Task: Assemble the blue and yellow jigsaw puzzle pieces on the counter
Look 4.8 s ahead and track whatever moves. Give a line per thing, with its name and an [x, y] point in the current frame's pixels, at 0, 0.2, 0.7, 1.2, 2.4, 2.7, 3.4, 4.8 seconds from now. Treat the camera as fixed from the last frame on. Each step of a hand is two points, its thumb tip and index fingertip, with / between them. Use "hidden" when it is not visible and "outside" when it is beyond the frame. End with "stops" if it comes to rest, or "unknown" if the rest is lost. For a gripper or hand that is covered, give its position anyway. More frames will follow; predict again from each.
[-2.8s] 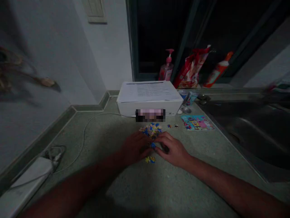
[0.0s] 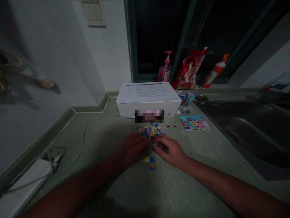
blue puzzle piece: [153, 144] [153, 144] [154, 140] [157, 138] [152, 151] [151, 155] [150, 160] [150, 164]
left hand: [147, 146]/[150, 147] [147, 146]/[150, 147] [145, 141]/[147, 141] [143, 140]/[145, 141] [143, 140]/[145, 141] [143, 139]/[145, 140] [143, 140]/[145, 140] [146, 143]/[149, 140]
right hand: [155, 147]/[152, 145] [154, 147]/[151, 145] [157, 143]/[155, 140] [159, 140]/[157, 137] [156, 152]/[152, 150] [154, 157]/[152, 155] [153, 161]/[150, 160] [156, 142]/[153, 142]

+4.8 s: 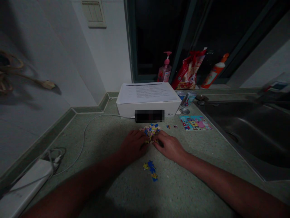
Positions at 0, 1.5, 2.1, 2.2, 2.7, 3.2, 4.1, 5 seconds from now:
blue puzzle piece: hidden [151, 144] [152, 143] [152, 143] [155, 140] [152, 153] [151, 161] [151, 162]
left hand: [146, 143]/[149, 140] [148, 146]/[149, 143] [149, 145]/[150, 142] [149, 145]/[150, 141] [139, 137]/[142, 135] [136, 139]/[142, 137] [137, 138]/[139, 137] [149, 144]/[149, 145]
right hand: [156, 142]/[153, 142] [154, 145]/[154, 147] [154, 145]/[152, 141] [155, 145]/[152, 141] [158, 141]/[155, 138] [155, 155]/[153, 152] [154, 162]/[150, 161] [153, 148]/[153, 150]

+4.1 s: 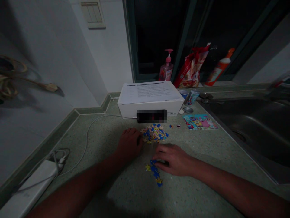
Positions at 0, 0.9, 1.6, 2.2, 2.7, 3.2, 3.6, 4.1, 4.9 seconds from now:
light green puzzle piece: hidden hidden hidden [155, 146] [155, 146] [155, 145] [154, 151] [153, 158] [154, 160]
left hand: [140, 138]/[142, 138] [151, 145]/[151, 146] [150, 151]/[154, 148] [149, 148]/[153, 148] [150, 147]/[152, 143] [152, 147]/[152, 143] [141, 136]/[145, 133] [138, 139]/[144, 137] [144, 140]/[144, 140]
right hand: [157, 163]/[153, 162] [155, 148]/[156, 151] [156, 151]/[154, 151] [157, 149]/[156, 148] [158, 148]/[155, 145] [158, 148]/[154, 144] [159, 154]/[153, 152] [158, 159]/[153, 159] [158, 160]/[155, 161]

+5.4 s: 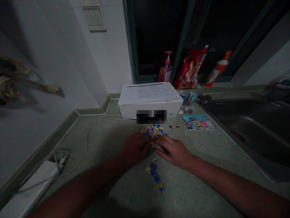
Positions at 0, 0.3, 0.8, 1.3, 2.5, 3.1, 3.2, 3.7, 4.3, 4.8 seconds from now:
blue puzzle piece: hidden [154, 150] [154, 149] [154, 150] [166, 130] [176, 131] stops
left hand: [148, 143]/[149, 145] [152, 147]/[153, 148] [152, 147]/[153, 148] [151, 147]/[151, 150] [146, 143]/[148, 142] [146, 143]/[148, 141] [146, 143]/[148, 141] [146, 144]/[147, 141] [147, 146]/[149, 143] [147, 147]/[149, 146]
right hand: [157, 149]/[153, 144] [156, 151]/[153, 147] [157, 151]/[153, 148] [157, 151]/[153, 148] [168, 133]/[167, 130] [179, 133]/[178, 133] [179, 133]/[178, 132] [169, 136]/[167, 135] [162, 144]/[160, 145] [157, 149]/[154, 147]

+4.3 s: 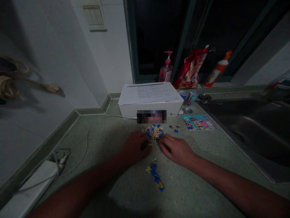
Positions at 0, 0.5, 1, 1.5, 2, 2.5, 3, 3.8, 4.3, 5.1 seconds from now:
yellow patterned puzzle piece: hidden hidden [156, 150] [155, 149] [156, 144] [158, 141] [155, 151] [153, 159] stops
left hand: [148, 146]/[149, 143] [147, 147]/[149, 146] [151, 149]/[150, 149] [150, 149]/[151, 149] [146, 143]/[149, 141] [145, 142]/[149, 139] [143, 140]/[147, 137] [145, 142]/[149, 140] stops
right hand: [162, 144]/[160, 145] [158, 149]/[154, 147] [156, 151]/[154, 149] [157, 151]/[154, 149] [159, 146]/[155, 142] [160, 142]/[157, 139] [158, 153]/[155, 150] [157, 161]/[153, 158] stops

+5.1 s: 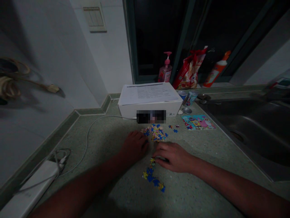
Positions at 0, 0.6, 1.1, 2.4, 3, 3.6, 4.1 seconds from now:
blue patterned puzzle piece: hidden hidden hidden [155, 148] [155, 150] [155, 145] [156, 140]
left hand: [146, 142]/[147, 142] [145, 143]/[145, 142] [143, 137]/[142, 140] [152, 150]/[153, 149] [152, 151]/[153, 150] [151, 148]/[153, 145] [146, 140]/[148, 138]
right hand: [157, 160]/[153, 160] [157, 160]/[153, 159] [157, 158]/[154, 158] [159, 147]/[157, 149] [159, 151]/[156, 151] [158, 147]/[155, 145] [160, 143]/[157, 141]

